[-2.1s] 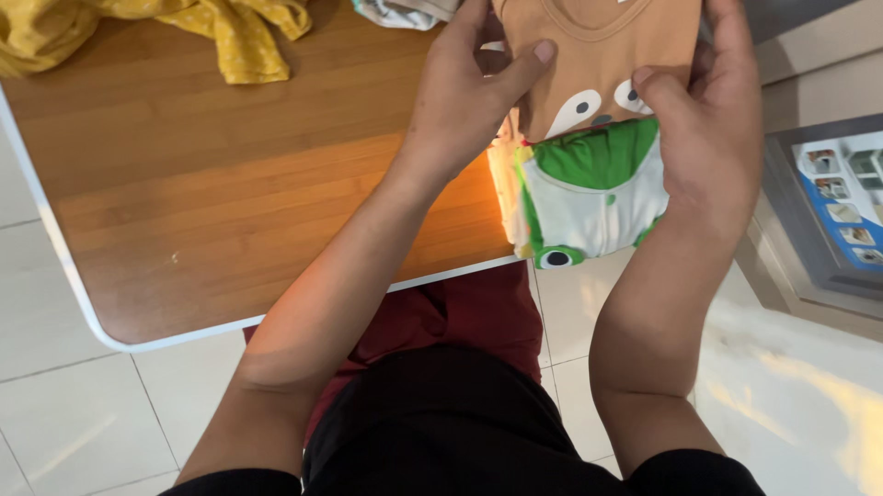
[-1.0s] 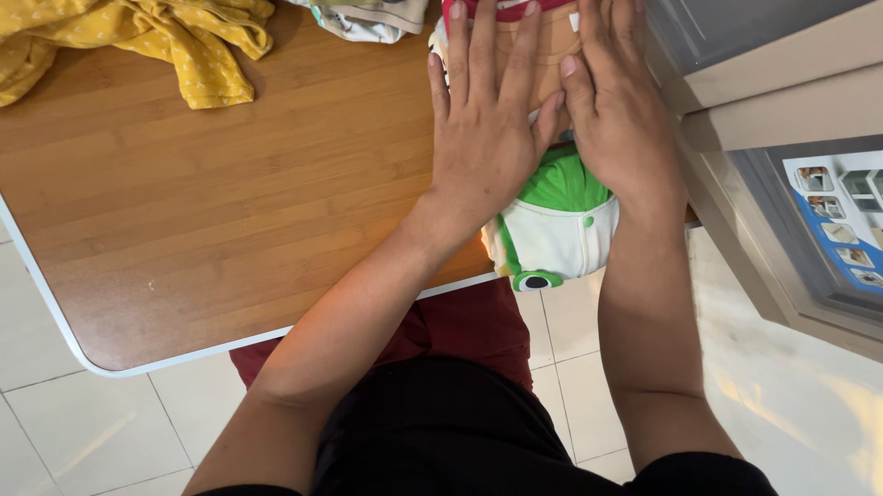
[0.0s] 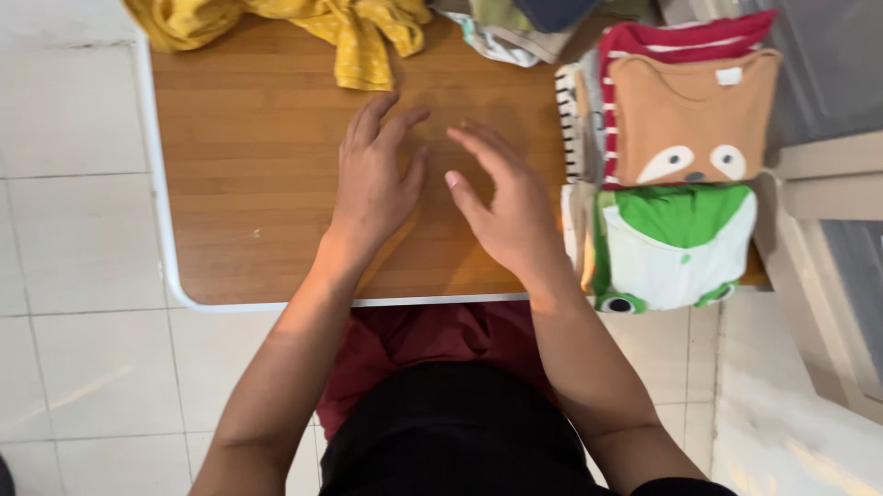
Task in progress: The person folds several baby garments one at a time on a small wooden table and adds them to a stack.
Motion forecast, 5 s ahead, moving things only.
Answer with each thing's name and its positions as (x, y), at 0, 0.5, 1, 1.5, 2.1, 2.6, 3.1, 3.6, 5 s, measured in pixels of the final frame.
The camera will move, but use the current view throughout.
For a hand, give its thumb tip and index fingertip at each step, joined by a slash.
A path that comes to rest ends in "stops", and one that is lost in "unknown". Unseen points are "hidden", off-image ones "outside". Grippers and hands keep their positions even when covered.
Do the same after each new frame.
yellow dotted baby romper: (297, 11) (297, 11) (297, 11) (297, 11) outside (331, 83) (373, 121) (361, 124) (370, 60)
left hand: (420, 153)/(418, 110) (376, 176)/(371, 144) (375, 174)/(370, 140) (376, 176)/(371, 143) (370, 102)/(367, 73) (426, 213)/(407, 172) (276, 106)/(264, 57) (222, 44)/(220, 41) (279, 114)/(218, 63)
right hand: (449, 178)/(452, 130) (418, 178)/(409, 161) (418, 180)/(408, 163) (416, 178)/(408, 163) (418, 183)/(411, 167) (426, 170)/(423, 137) (431, 182)/(441, 144) (410, 133)/(407, 98) (411, 130)/(406, 98)

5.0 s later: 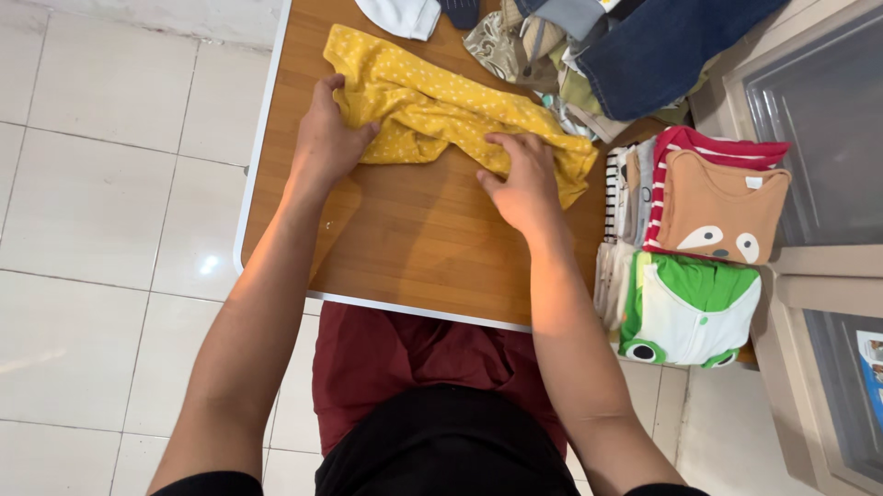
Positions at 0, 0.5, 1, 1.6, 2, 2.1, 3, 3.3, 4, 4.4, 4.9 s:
yellow dotted baby romper: (441, 107) (444, 144) (445, 154) (441, 153) (435, 165) (431, 170) (439, 150) (439, 147) (427, 152) (412, 161) (418, 192)
left hand: (371, 130)/(335, 76) (336, 135)/(335, 93) (319, 193)/(342, 125) (339, 155)/(332, 153) (317, 158)/(320, 176) (306, 165)/(303, 183) (380, 191)/(354, 142) (365, 138)/(338, 128) (386, 229)/(336, 178) (328, 223)/(313, 179) (308, 250)/(285, 233)
right hand: (486, 169)/(489, 143) (510, 155)/(504, 152) (497, 212)/(493, 169) (544, 194)/(541, 167) (518, 217)/(523, 194) (514, 221)/(524, 198) (486, 204)/(491, 179) (480, 208)/(483, 181) (486, 214)/(509, 165) (514, 222)/(529, 217) (527, 232)/(544, 208)

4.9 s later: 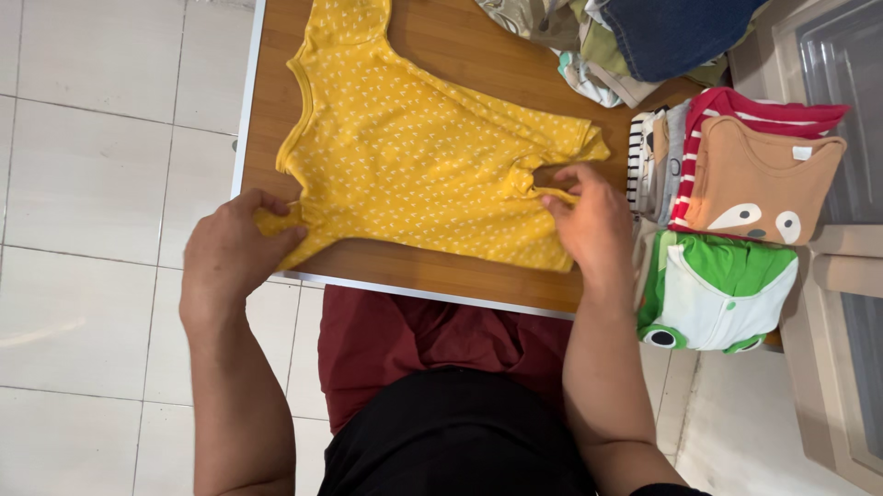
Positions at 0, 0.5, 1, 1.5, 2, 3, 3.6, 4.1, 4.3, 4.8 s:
yellow dotted baby romper: (421, 165) (428, 154) (429, 160) (427, 166) (435, 172) (418, 167) (430, 174) (428, 196) stops
left hand: (306, 231)/(280, 212) (444, 217)/(436, 163) (403, 178)/(380, 125) (345, 134)/(335, 110) (380, 142)/(381, 108) (477, 169)/(502, 146) (321, 105)/(306, 73) (320, 125)/(296, 134) (316, 152)/(306, 146) (317, 160)/(307, 140)
right hand: (540, 205)/(558, 178) (513, 140)/(525, 106) (458, 188)/(490, 134) (550, 131)/(560, 85) (545, 171)/(556, 140) (543, 210)/(560, 156) (557, 131)/(565, 108) (575, 175)/(563, 165) (587, 182)/(562, 167) (458, 102)/(455, 88)

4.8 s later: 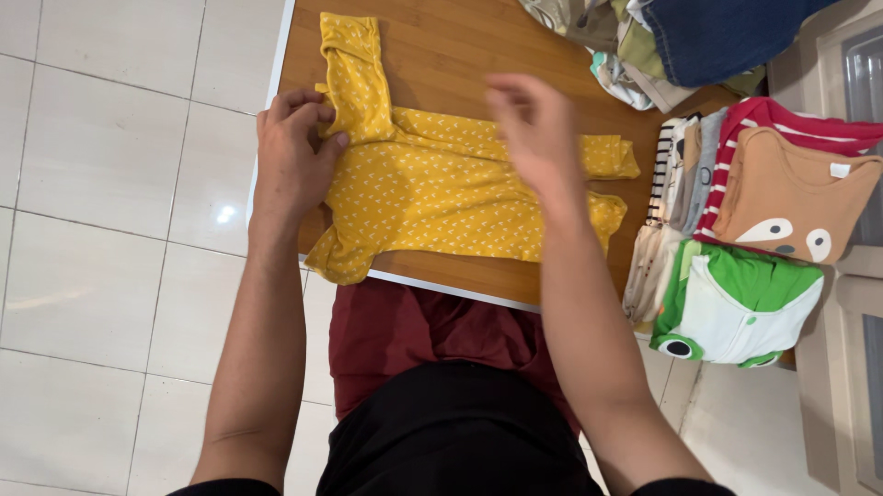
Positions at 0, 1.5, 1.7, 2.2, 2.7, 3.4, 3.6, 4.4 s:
left hand: (341, 143)/(333, 122) (376, 179)/(380, 167) (367, 145)/(376, 135) (360, 133)/(369, 133) (377, 98)/(367, 102) (384, 133)/(375, 133) (385, 146)/(383, 141) (388, 112)/(373, 102)
right hand: (490, 94)/(487, 79) (551, 166)/(559, 152) (446, 195)/(446, 182) (391, 268)/(385, 243) (482, 137)/(493, 105) (380, 269)/(363, 263) (336, 256)/(321, 241) (484, 139)/(497, 108)

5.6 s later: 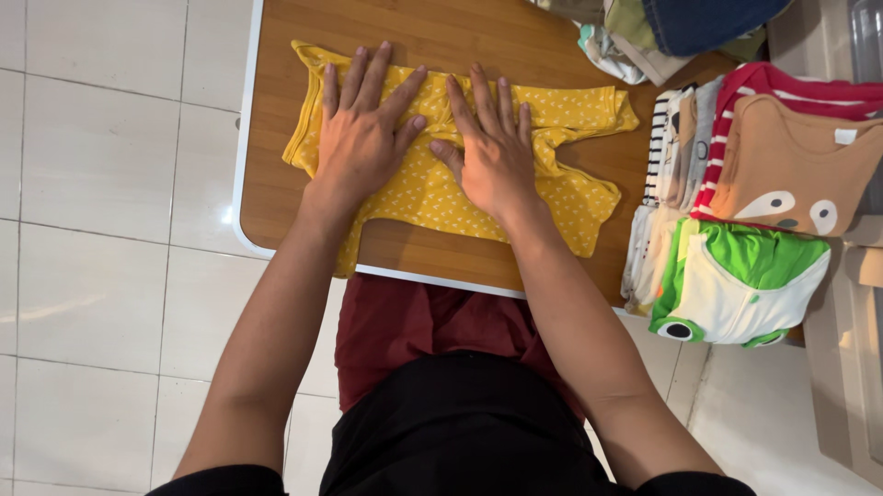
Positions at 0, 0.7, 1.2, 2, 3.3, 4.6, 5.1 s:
yellow dotted baby romper: (435, 154) (450, 143) (444, 137) (452, 134) (448, 143) (457, 119) (458, 124)
left hand: (423, 117)/(422, 68) (417, 106)/(414, 57) (547, 115)/(567, 91) (565, 141)/(574, 132) (341, 190)/(348, 185) (332, 108)/(340, 88) (327, 118)/(335, 107)
right hand: (429, 146)/(452, 83) (546, 139)/(560, 113) (601, 128)/(636, 92) (587, 132)/(603, 101) (546, 230)/(541, 216) (555, 149)/(560, 127) (357, 247)/(354, 220)

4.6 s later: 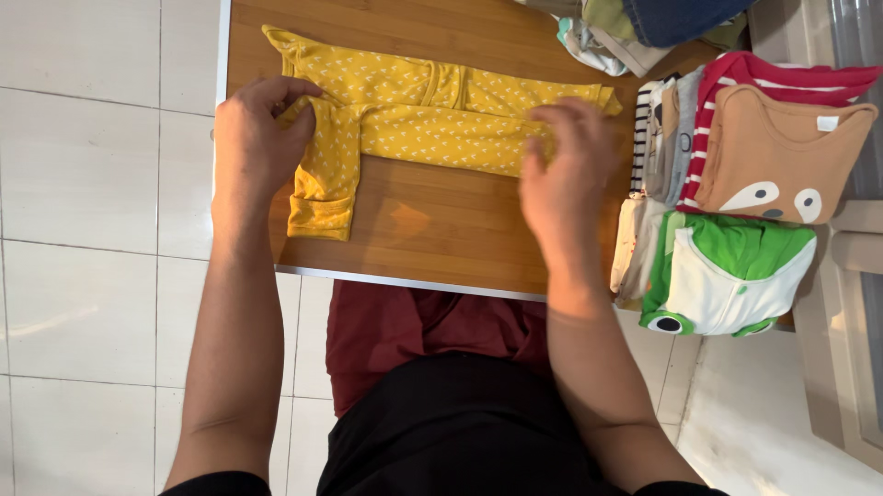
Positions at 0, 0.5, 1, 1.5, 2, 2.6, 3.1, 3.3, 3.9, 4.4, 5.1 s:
yellow dotted baby romper: (435, 116) (436, 121) (425, 120) (415, 118) (426, 115) (423, 113) (417, 113) (426, 115) (441, 109) stops
left hand: (307, 111)/(314, 90) (304, 121)/(310, 110) (313, 115)/(311, 101) (274, 101)/(263, 84) (292, 118)/(287, 75) (309, 134)/(321, 89) (332, 100)/(320, 105) (339, 109)/(330, 82) (527, 185)/(533, 144) (531, 192)/(553, 141) (579, 144)/(583, 101)
right hand: (533, 141)/(537, 119) (340, 250)/(335, 223) (420, 10)/(403, 13) outside (478, 85)/(450, 81) (447, 120)/(454, 90) (431, 121)/(413, 85) (453, 131)/(446, 84) (566, 159)/(601, 120) (582, 155)/(637, 118) (605, 117)/(605, 106)

